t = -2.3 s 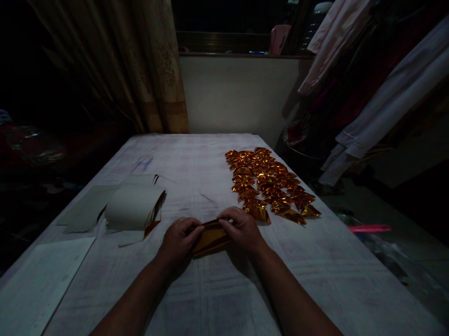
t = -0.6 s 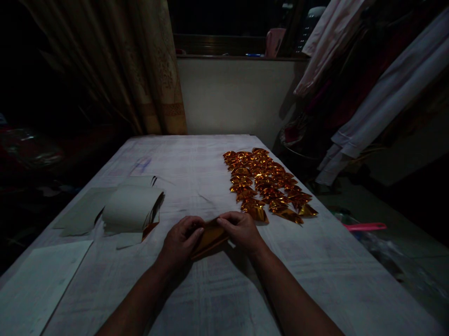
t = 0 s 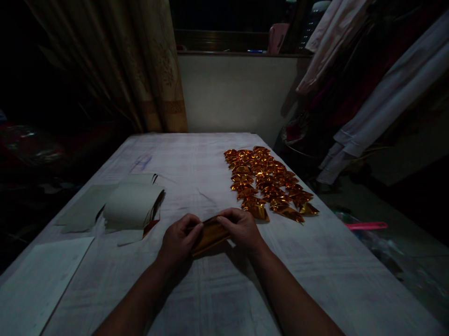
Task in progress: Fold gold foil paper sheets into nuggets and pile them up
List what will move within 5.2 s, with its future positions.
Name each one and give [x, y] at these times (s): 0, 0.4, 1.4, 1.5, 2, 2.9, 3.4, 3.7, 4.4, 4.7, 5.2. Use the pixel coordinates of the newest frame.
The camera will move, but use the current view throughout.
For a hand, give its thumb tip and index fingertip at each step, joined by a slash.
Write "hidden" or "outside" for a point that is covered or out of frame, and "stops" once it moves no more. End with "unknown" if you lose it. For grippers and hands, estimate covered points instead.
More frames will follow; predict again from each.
left hand: [201, 225]/[199, 230] [200, 226]/[199, 230] [200, 227]/[200, 232] [200, 228]/[199, 232] [200, 228]/[201, 232] [194, 225]/[195, 228] [197, 225]/[198, 228] [198, 228]/[198, 231] [204, 229]/[202, 227] [204, 235]/[200, 230] [207, 244]/[200, 232]
right hand: [215, 218]/[218, 220] [216, 220]/[216, 210] [217, 218]/[217, 221] [217, 218]/[216, 222] [216, 219]/[214, 222] [221, 219]/[218, 223] [223, 222]/[219, 222] [219, 226]/[217, 230] [212, 229]/[213, 227] [210, 238]/[213, 231] [209, 245]/[213, 235]

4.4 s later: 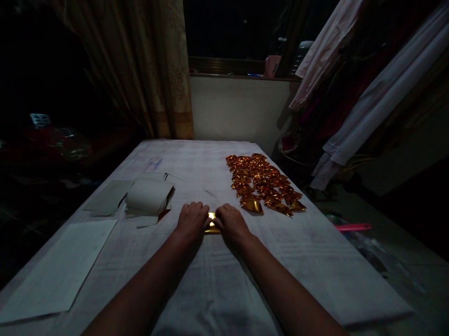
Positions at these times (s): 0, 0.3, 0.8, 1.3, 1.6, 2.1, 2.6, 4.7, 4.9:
left hand: [208, 218]/[206, 216] [208, 222]/[205, 219] [211, 230]/[205, 220] [216, 231]/[206, 217] [219, 229]/[207, 216] [200, 233]/[203, 216] [196, 228]/[201, 213] [164, 193]/[151, 183] [163, 194]/[151, 182]
right hand: [215, 219]/[216, 218] [214, 226]/[216, 221] [213, 231]/[216, 223] [225, 231]/[221, 220] stops

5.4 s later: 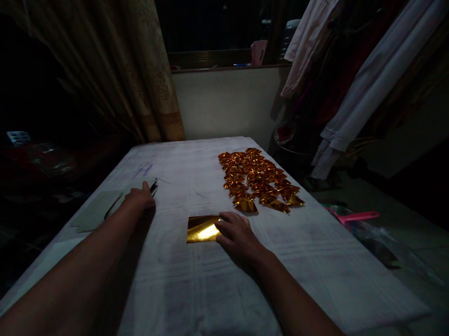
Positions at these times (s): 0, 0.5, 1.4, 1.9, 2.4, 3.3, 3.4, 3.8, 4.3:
curled bunch of pale-backed foil sheets: [136, 202] [135, 202] [134, 202] [130, 200] [125, 198] [131, 197] stops
right hand: [218, 237]/[213, 227] [219, 236]/[214, 227] [219, 236]/[214, 227] [220, 236]/[214, 227] [220, 236]/[214, 227] [219, 237]/[214, 225] [216, 235]/[210, 221] [200, 254]/[203, 229] [211, 264]/[210, 238]

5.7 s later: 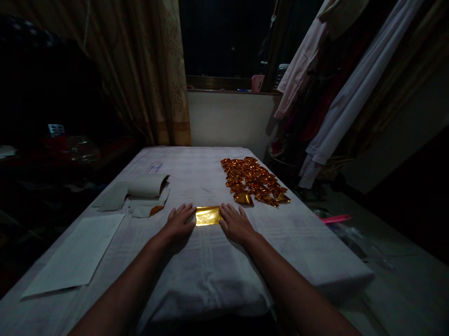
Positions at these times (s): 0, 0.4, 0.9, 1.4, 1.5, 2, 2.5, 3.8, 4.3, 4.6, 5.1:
gold foil sheet: [208, 217] [210, 215] [202, 206] stops
left hand: [192, 222]/[197, 210] [207, 226]/[208, 225] [201, 215]/[202, 215] [200, 210]/[201, 212] [199, 210]/[200, 212] [193, 208]/[192, 212] [193, 208]/[190, 214] [193, 207]/[189, 214] [198, 209]/[201, 209] [212, 224]/[211, 210] [202, 228]/[202, 210]
right hand: [220, 221]/[219, 208] [219, 221]/[218, 208] [208, 211]/[209, 201] [210, 213]/[207, 212] [210, 213]/[207, 212] [213, 209]/[213, 212] stops

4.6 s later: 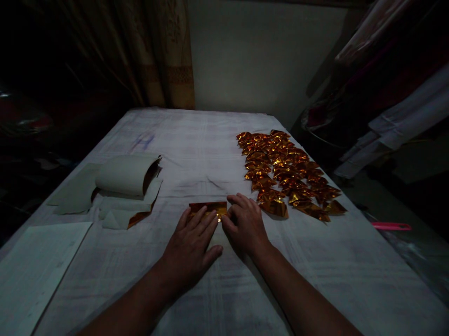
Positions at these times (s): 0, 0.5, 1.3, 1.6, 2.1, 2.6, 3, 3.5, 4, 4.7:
gold foil sheet: [208, 212] [208, 212] [208, 210] [207, 211] [207, 212] [207, 211] [207, 212] [206, 212] [209, 227] [213, 224]
left hand: [222, 246]/[221, 220] [206, 249]/[208, 219] [197, 243]/[201, 219] [197, 242]/[201, 219] [216, 249]/[217, 221] [196, 250]/[197, 223] [193, 223]/[192, 223] [192, 217]/[188, 210] [188, 222]/[192, 221] [202, 234]/[209, 222]
right hand: [225, 215]/[226, 221] [225, 215]/[227, 221] [197, 249]/[195, 219] [208, 244]/[210, 216] [215, 241]/[218, 213] [216, 240]/[220, 213] [225, 228]/[223, 211] [226, 217]/[221, 204] [234, 222]/[222, 216] [229, 213]/[226, 197]

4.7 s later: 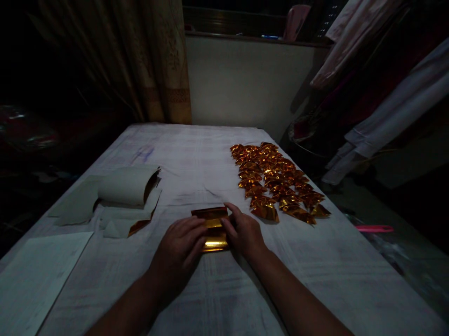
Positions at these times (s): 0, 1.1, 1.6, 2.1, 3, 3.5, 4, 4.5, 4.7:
left hand: [200, 240]/[206, 228] [205, 249]/[212, 234] [205, 248]/[212, 233] [205, 250]/[211, 235] [207, 253]/[210, 233] [211, 251]/[210, 226] [214, 262]/[208, 224] [213, 258]/[209, 230] [207, 244]/[211, 235]
right hand: [226, 219]/[222, 205] [229, 223]/[225, 221] [218, 241]/[216, 229] [226, 226]/[222, 223] [231, 219]/[225, 202] [227, 220]/[219, 208] [229, 233]/[214, 225] [219, 236]/[215, 235] [215, 244]/[213, 244]

